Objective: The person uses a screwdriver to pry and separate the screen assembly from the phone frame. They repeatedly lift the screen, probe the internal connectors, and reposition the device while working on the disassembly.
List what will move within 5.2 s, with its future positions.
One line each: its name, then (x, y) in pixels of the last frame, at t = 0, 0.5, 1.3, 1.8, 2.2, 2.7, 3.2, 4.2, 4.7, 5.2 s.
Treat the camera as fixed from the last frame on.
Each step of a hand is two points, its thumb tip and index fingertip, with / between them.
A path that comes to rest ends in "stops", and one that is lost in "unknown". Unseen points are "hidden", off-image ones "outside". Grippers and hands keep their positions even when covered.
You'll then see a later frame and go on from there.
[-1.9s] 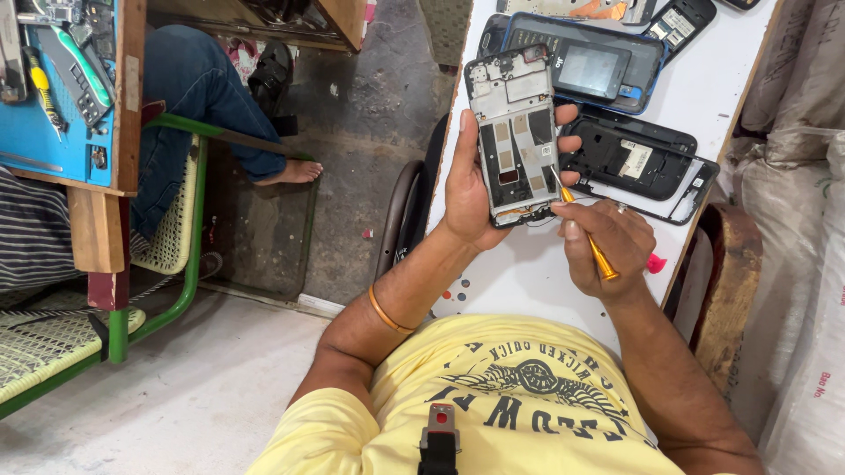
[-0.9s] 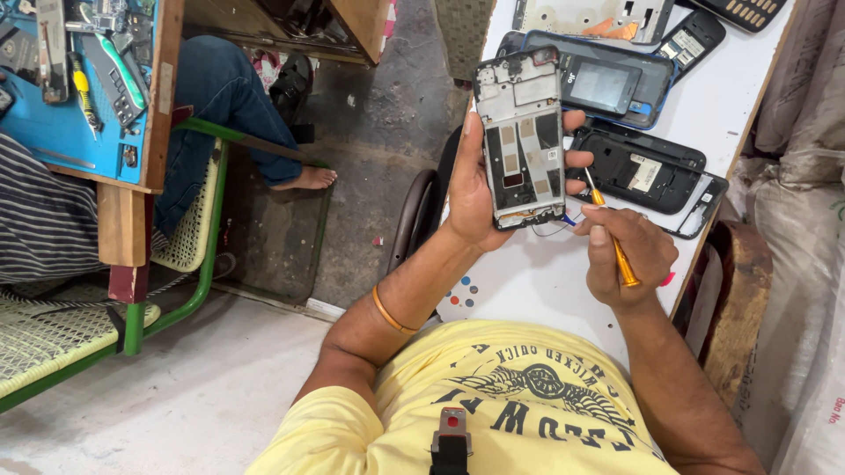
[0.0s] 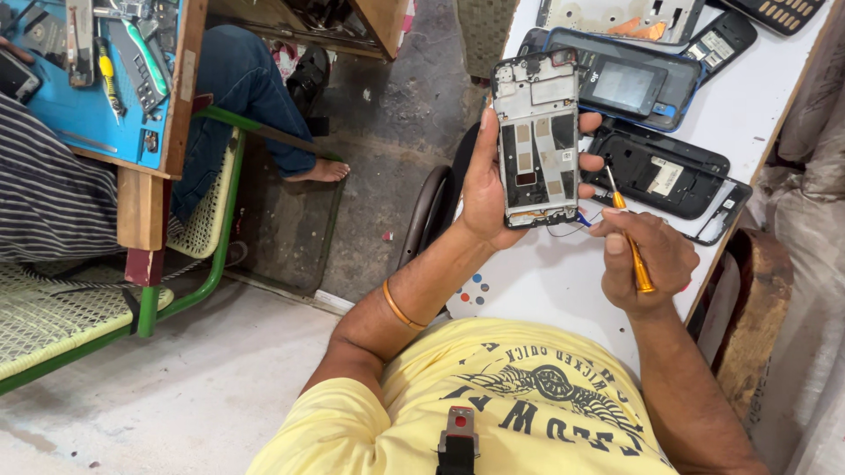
opened smartphone frame with screen assembly: (537, 139) (517, 122) (509, 115) (509, 118) (511, 121) (512, 120) (516, 120) (530, 124) (511, 120) (525, 129)
orange precision screwdriver: (630, 241) (636, 242) (637, 248) (608, 253) (586, 257) (570, 261) (574, 247) (569, 253) (593, 236) (594, 235)
left hand: (481, 110)/(567, 101) (458, 98)/(548, 85) (449, 91)/(538, 73) (447, 92)/(543, 78) (449, 94)/(544, 80) (449, 95)/(539, 78) (454, 95)/(540, 79) (469, 95)/(557, 86) (448, 94)/(538, 82) (465, 100)/(557, 93)
right hand: (615, 230)/(611, 210) (621, 228)/(615, 211) (632, 261)/(627, 211) (601, 243)/(591, 221) (576, 250)/(564, 231) (564, 256)/(550, 239) (565, 240)/(554, 221) (558, 247)/(549, 230) (586, 233)/(578, 210) (583, 228)/(580, 206)

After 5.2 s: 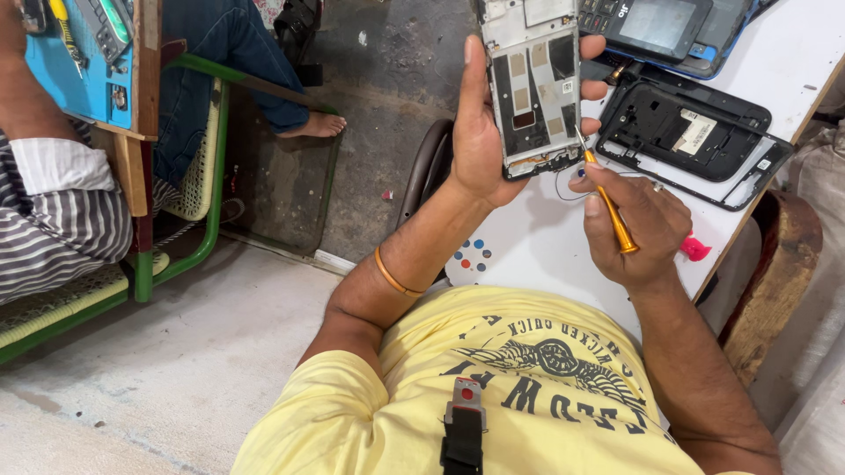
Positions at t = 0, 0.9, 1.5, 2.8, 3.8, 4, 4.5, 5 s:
opened smartphone frame with screen assembly: (533, 79) (558, 136) (566, 146) (574, 168) (571, 166) (572, 164) (573, 165) (568, 171)
orange precision screwdriver: (607, 199) (623, 193) (636, 183) (654, 171) (661, 173) stops
left hand: (466, 45)/(572, 34) (513, 100)/(592, 109) (526, 107)/(595, 124) (542, 127)/(606, 141) (537, 127)/(600, 131) (538, 127)/(602, 134) (538, 128)/(601, 132) (536, 132)/(604, 139)
right hand: (595, 192)/(593, 167) (611, 185)/(610, 161) (624, 179)/(624, 153) (639, 166)/(650, 145) (652, 167)/(660, 145) (653, 170)/(660, 144) (660, 168)/(664, 145) (659, 169)/(660, 152)

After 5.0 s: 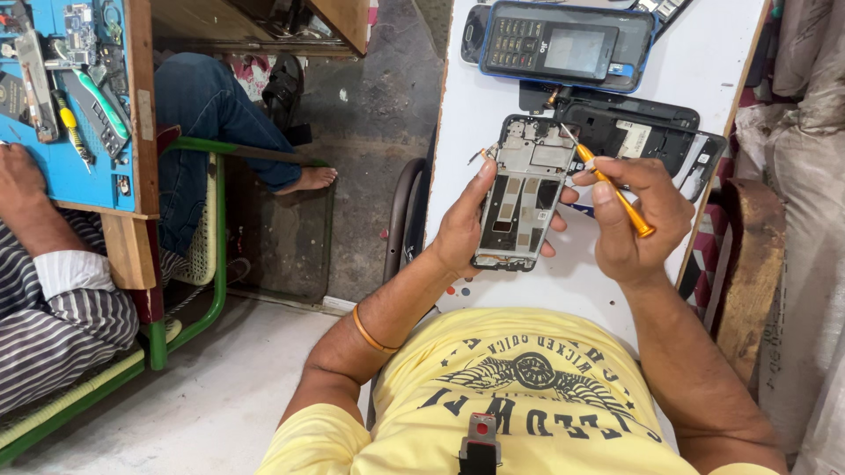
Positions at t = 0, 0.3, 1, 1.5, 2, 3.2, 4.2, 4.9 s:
opened smartphone frame with screen assembly: (524, 193) (524, 195) (536, 202) (539, 198) (495, 135) (487, 136) (498, 153) (497, 150)
orange precision screwdriver: (611, 186) (618, 189) (600, 192) (584, 201) (523, 255) (565, 215) (586, 203) (575, 224)
left hand: (486, 162)/(554, 158) (484, 158)/(555, 165) (500, 166)/(569, 179) (498, 167)/(559, 174) (439, 117)/(520, 104) (430, 117)/(512, 102) (443, 126)/(525, 121) (442, 123)/(524, 118)
right hand: (604, 182)/(602, 166) (612, 185)/(611, 167) (590, 190)/(588, 176) (570, 198)/(571, 185) (514, 248)/(503, 243) (550, 204)/(551, 202) (573, 196)/(573, 185) (565, 223)/(555, 213)

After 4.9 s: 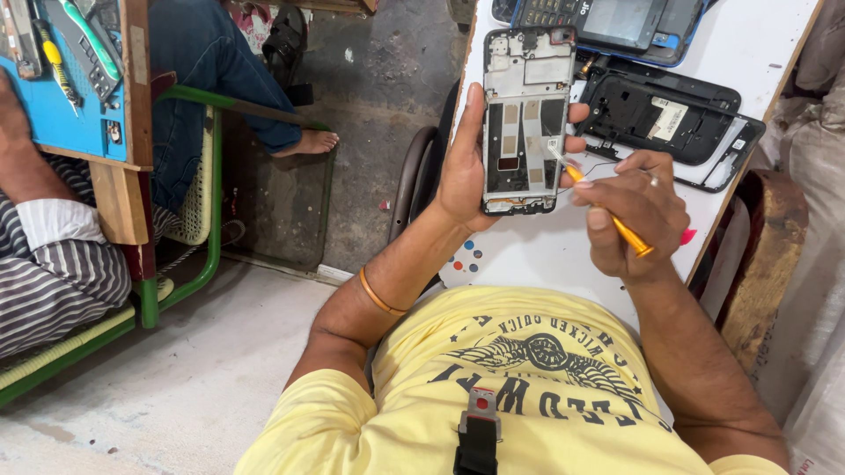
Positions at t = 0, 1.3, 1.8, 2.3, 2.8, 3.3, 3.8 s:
opened smartphone frame with screen assembly: (526, 121) (648, 79) (631, 93) (587, 118) (615, 103) (617, 80) (595, 95)
orange precision screwdriver: (605, 205) (683, 160) (668, 166) (629, 180) (643, 169) (658, 155) (650, 160)
right hand: (595, 203)/(584, 192) (643, 144)/(636, 138) (631, 157)/(624, 150) (600, 170)/(595, 161) (610, 157)/(607, 148) (631, 143)/(618, 132) (623, 145)/(604, 142)

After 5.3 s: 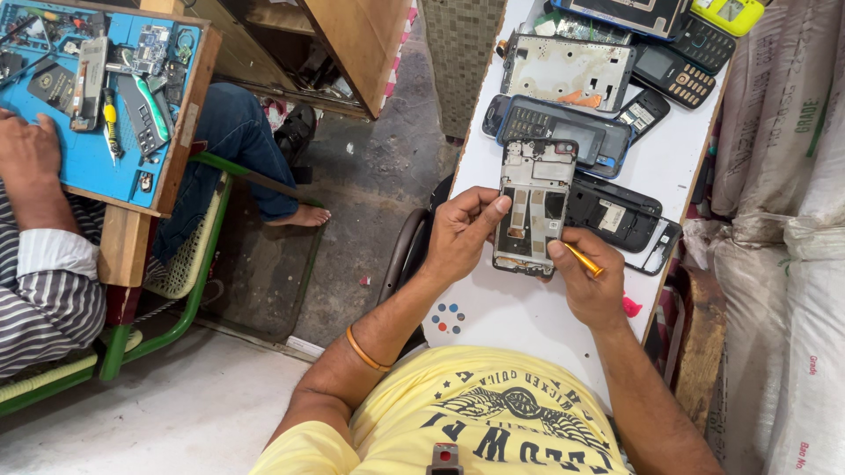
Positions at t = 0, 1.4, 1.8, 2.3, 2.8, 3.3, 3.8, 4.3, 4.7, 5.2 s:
opened smartphone frame with screen assembly: (533, 207) (520, 217) (524, 214) (548, 201) (541, 190) (534, 180) (531, 170) (498, 149) stops
orange precision screwdriver: (578, 255) (572, 257) (577, 255) (597, 248) (590, 247) (577, 247) (581, 253) (575, 263) (554, 262) (566, 257)
left hand: (501, 203)/(511, 205) (493, 171)/(504, 174) (484, 167)/(507, 162) (507, 199)/(522, 181) (501, 195)/(515, 178) (493, 187)/(506, 167) (492, 188)/(503, 168) (470, 173)/(474, 153) (474, 176)/(480, 155) (474, 179)/(478, 157)
right hand: (555, 248)/(543, 240) (548, 253)/(537, 241) (557, 249)/(541, 240) (578, 237)/(560, 230) (573, 240)/(554, 229) (562, 247)/(545, 231) (566, 244)/(549, 235) (572, 262)/(565, 237) (547, 263)/(541, 238) (561, 254)/(554, 227)

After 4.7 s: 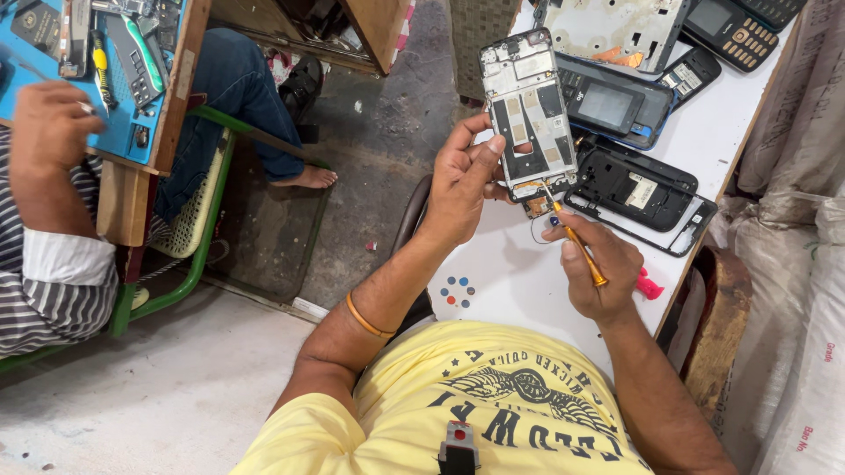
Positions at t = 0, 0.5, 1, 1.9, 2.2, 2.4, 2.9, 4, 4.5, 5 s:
opened smartphone frame with screen assembly: (529, 115) (527, 114) (530, 113) (510, 104) (513, 111) (523, 117) (537, 127) (547, 130) stops
orange precision screwdriver: (576, 239) (589, 233) (599, 228) (624, 180) (634, 160) (591, 172) (588, 175) (596, 183) stops
left hand: (495, 141)/(501, 118) (494, 145)/(498, 120) (497, 147)/(502, 120) (474, 129)/(484, 106) (480, 136)/(487, 108) (486, 141)/(495, 112) (495, 153)/(504, 121) (506, 154)/(514, 124) stops
right hand: (568, 239)/(563, 213) (583, 230)/(578, 201) (597, 227)/(585, 203) (831, 158)/outside (619, 165)/(630, 121) (560, 177)/(577, 137) (552, 183)/(568, 145) (580, 170)/(563, 154) stops

